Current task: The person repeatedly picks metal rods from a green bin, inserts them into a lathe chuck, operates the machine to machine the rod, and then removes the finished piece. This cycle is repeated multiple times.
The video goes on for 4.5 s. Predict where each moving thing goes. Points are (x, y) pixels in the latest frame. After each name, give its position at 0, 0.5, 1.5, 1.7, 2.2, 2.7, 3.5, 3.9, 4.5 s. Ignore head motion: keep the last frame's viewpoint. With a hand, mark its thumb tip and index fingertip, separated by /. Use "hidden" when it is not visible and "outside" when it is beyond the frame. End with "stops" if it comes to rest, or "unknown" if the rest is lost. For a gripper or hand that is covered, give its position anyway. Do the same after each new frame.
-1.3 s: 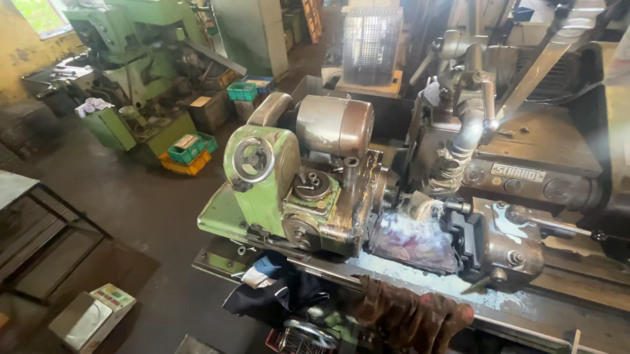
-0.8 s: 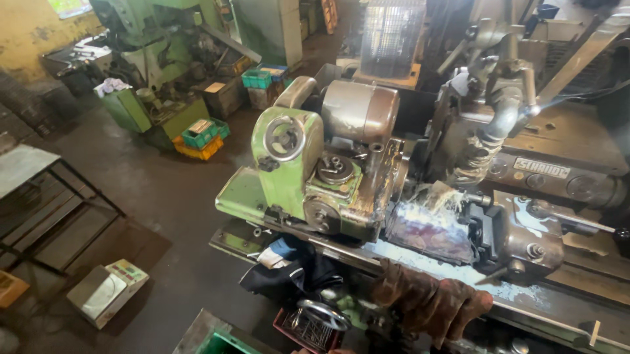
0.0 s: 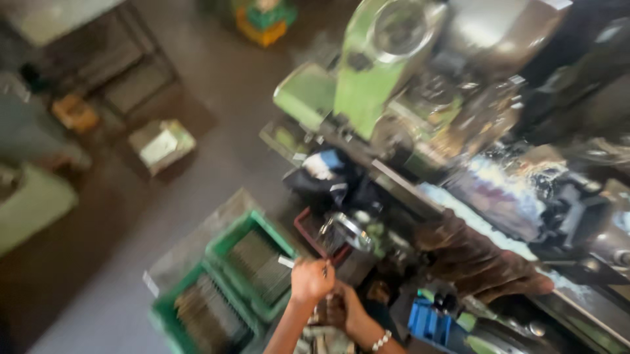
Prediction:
metal rod: (293, 265) (347, 277) (216, 303) (198, 295) (187, 292) hidden hidden hidden hidden
metal rod: hidden hidden hidden hidden hidden (272, 289) (388, 292) (408, 296) (483, 240)
small metal lathe dog clamp: hidden (381, 274) (416, 335) (419, 335) (417, 350) (401, 330) (411, 308) (440, 309) (493, 251)
left hand: (333, 260)/(326, 268) (349, 271)/(352, 280) (230, 307)/(221, 293) (209, 304)/(201, 280) (207, 284)/(199, 270) (274, 298)/(276, 291) (386, 285)/(400, 290) (448, 319)/(439, 296) (498, 253)/(489, 252)
right hand: (325, 270)/(326, 288) (373, 264)/(376, 262) (401, 321)/(405, 319) (405, 321)/(410, 321) (401, 334)/(406, 333) (387, 320)/(392, 318) (408, 309)/(417, 306) (451, 313)/(440, 322) (520, 273)/(513, 283)

